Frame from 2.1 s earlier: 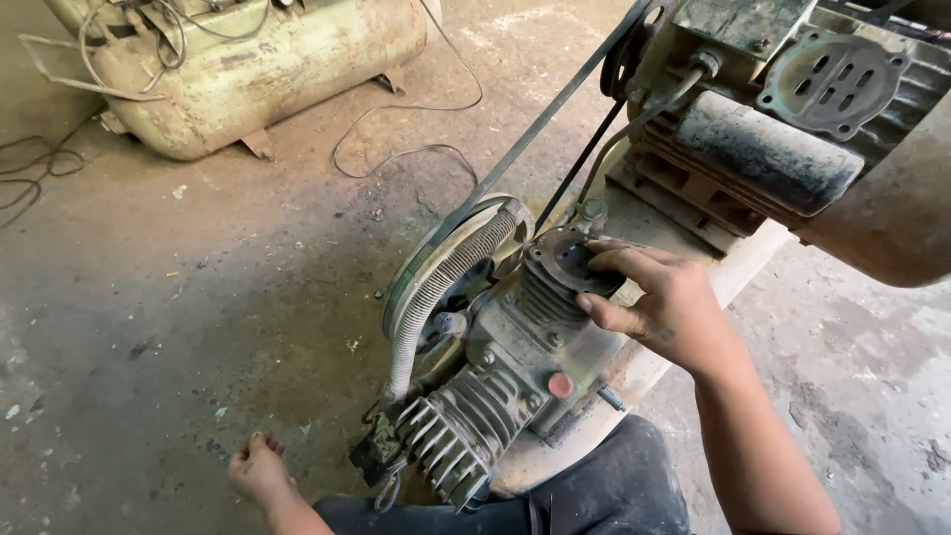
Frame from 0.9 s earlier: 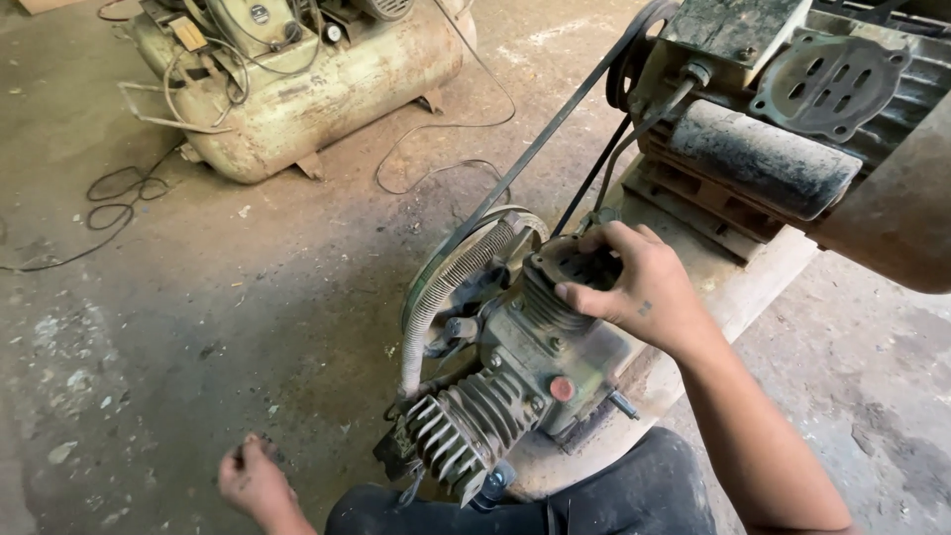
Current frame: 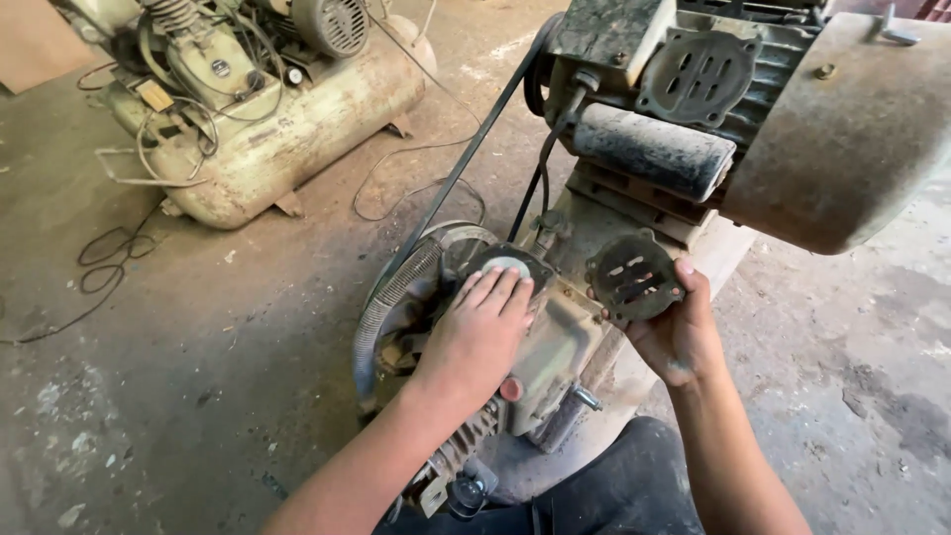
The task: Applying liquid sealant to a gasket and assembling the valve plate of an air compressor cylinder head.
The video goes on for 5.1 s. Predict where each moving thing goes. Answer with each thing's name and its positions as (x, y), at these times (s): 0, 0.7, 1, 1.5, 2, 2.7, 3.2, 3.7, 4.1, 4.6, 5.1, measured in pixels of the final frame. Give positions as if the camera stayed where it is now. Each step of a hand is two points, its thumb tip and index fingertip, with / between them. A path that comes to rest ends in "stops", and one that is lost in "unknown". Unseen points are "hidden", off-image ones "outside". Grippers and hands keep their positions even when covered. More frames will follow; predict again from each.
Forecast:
dark slotted valve plate: (635, 276) (602, 272) (515, 255) (504, 277) (513, 284) stops
thin metal reed strip: hidden hidden hidden hidden (511, 392) (455, 321) (469, 324) (502, 269) (520, 277) (517, 283) (518, 286)
thin metal reed strip: hidden hidden hidden hidden (529, 386) (528, 270) (527, 259) (603, 268) (608, 303) (612, 313) (616, 321)
left hand: (530, 317)/(530, 280) (472, 321)/(496, 314) (402, 348)/(401, 330) (350, 409)/(345, 391) (515, 396)/(518, 392) (434, 339)/(450, 320) (451, 331)/(453, 323) (494, 275)/(493, 267) (508, 272)/(508, 277) (508, 272)/(513, 269) (507, 284)/(514, 276)
right hand: (686, 249)/(635, 255) (623, 252)/(611, 252) (532, 237)/(522, 219) (528, 258)/(515, 252) (530, 397)/(527, 379) (546, 250)/(544, 260) (546, 243)/(547, 248) (637, 261)/(631, 262) (635, 292)/(627, 299) (637, 303)/(630, 309) (643, 309)/(636, 315)

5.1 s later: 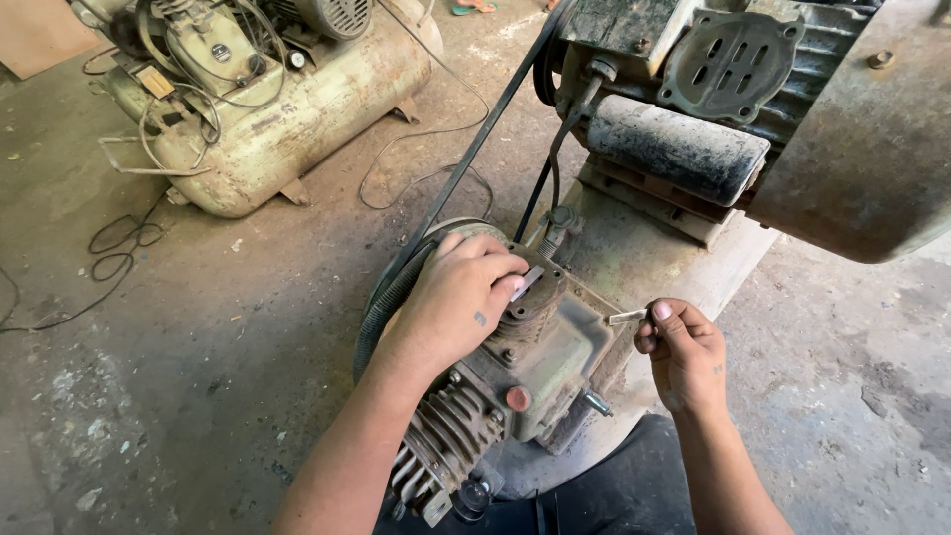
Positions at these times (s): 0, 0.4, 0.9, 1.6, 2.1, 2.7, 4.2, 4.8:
thin metal reed strip: (629, 317) (633, 307) (587, 250) (527, 254) (509, 262) (508, 264) stops
left hand: (514, 280)/(522, 271) (490, 288)/(520, 292) (488, 299)/(521, 295) (446, 294)/(454, 289) (465, 299)/(455, 299) (471, 302)/(492, 279) (541, 367)/(533, 366) (450, 320)/(460, 301)
right hand: (658, 305)/(650, 311) (662, 296)/(655, 304) (618, 233)/(613, 240) (543, 223)/(550, 240) (526, 249)/(532, 254) (515, 249)/(529, 247) (550, 387)/(556, 378) (636, 306)/(626, 342)

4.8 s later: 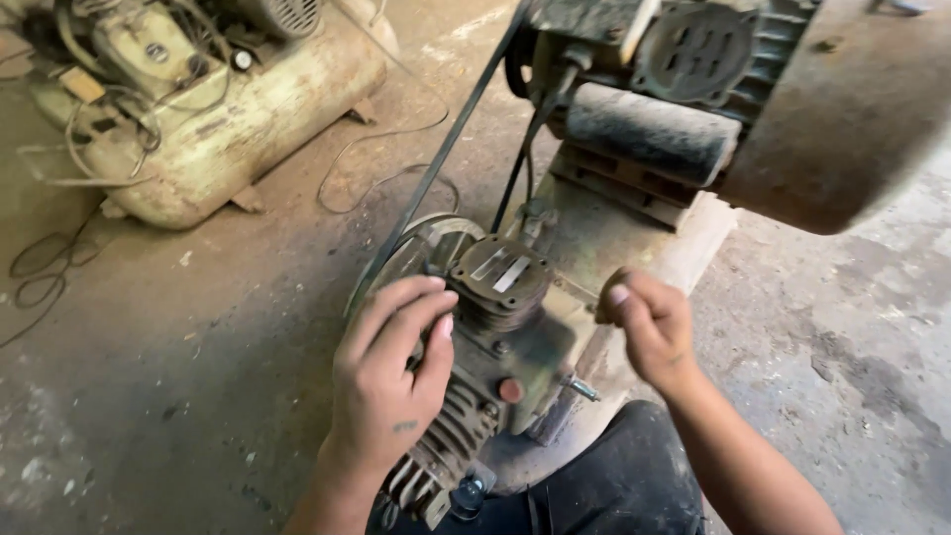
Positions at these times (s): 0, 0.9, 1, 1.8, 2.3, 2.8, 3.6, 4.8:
thin metal reed strip: (487, 266) (487, 266) (487, 266) (492, 249) (491, 244) (477, 251) stops
left hand: (443, 315)/(452, 295) (472, 279)/(444, 250) (468, 267)/(447, 245) (486, 241)/(478, 251) (488, 234)/(479, 244) (409, 245)/(409, 247) (523, 281)/(469, 204) (468, 307)/(405, 258)
right hand: (620, 291)/(612, 327) (542, 281)/(543, 253) (521, 289)/(553, 249) (492, 322)/(548, 249) (492, 315)/(547, 241) (493, 317)/(563, 257) outside/(886, 514) outside

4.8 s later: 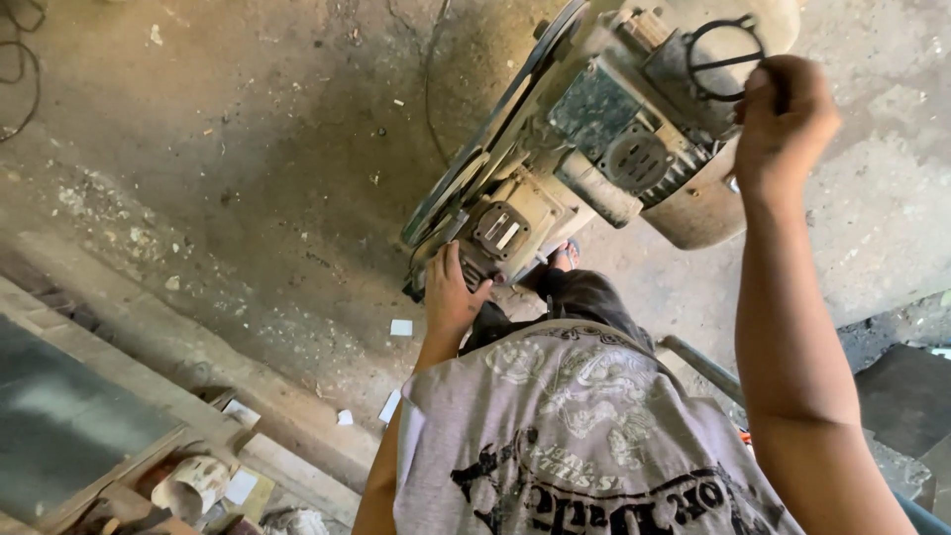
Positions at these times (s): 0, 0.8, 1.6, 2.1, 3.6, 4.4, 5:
slotted valve plate with pale underside: (636, 159) (636, 159) (636, 159) (636, 159) (630, 162) (570, 276) (540, 311)
black ring gasket with crossbar: (725, 59) (496, 233) (497, 232) (496, 235) stops
left hand: (489, 280)/(454, 242) (494, 269)/(461, 231) (505, 271)/(467, 235) (506, 269)/(470, 234) (496, 279)/(449, 244) (547, 262)/(562, 287) (472, 274)/(552, 237)
right hand: (764, 77)/(761, 68) (522, 225)/(520, 220) (520, 225)/(518, 220) (521, 230)/(520, 224) (624, 193)/(666, 144) (589, 278)/(575, 291) (538, 376)/(547, 348)

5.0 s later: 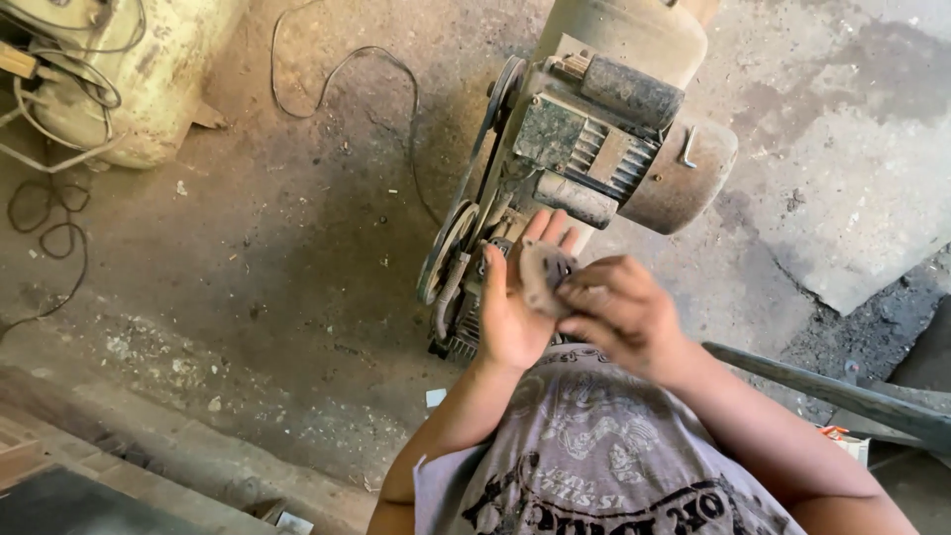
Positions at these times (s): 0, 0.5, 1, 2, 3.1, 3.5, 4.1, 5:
slotted valve plate with pale underside: (550, 276) (536, 290) (441, 273) (492, 283) (519, 265) (510, 263) stops
left hand: (479, 245)/(541, 207) (479, 268)/(525, 229) (396, 262)/(409, 246) (457, 291)/(452, 270) (510, 335)/(510, 332) (510, 327)/(509, 325) (503, 319)/(502, 317) (519, 283)/(489, 248)
right hand: (561, 325)/(561, 295) (541, 336)/(553, 325) (525, 300)/(541, 241) (521, 321)/(522, 289) (513, 287)/(511, 238) (509, 285)/(504, 235) (508, 285)/(502, 236) (509, 270)/(505, 235)

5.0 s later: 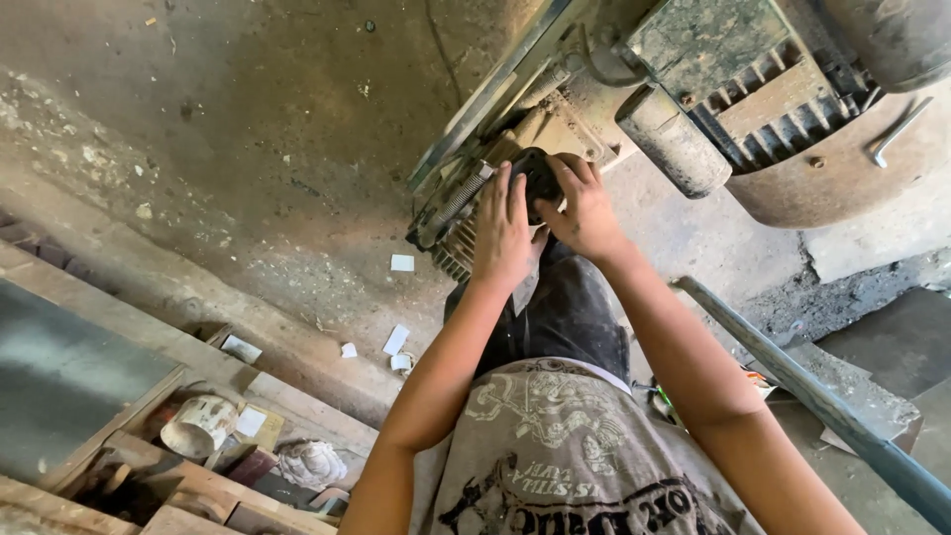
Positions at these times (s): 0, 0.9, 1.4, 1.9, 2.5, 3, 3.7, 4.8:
left hand: (545, 227)/(522, 175) (554, 223)/(522, 172) (562, 216)/(510, 164) (554, 211)/(500, 173) (551, 206)/(499, 170) (556, 206)/(503, 166) (554, 214)/(505, 169) (558, 233)/(491, 178)
right hand: (537, 207)/(548, 157) (576, 197)/(574, 182) (583, 200)/(584, 185) (605, 223)/(607, 211) (578, 181)/(574, 174) (575, 187)/(575, 181) (570, 185)/(572, 172) (649, 238)/(645, 228)

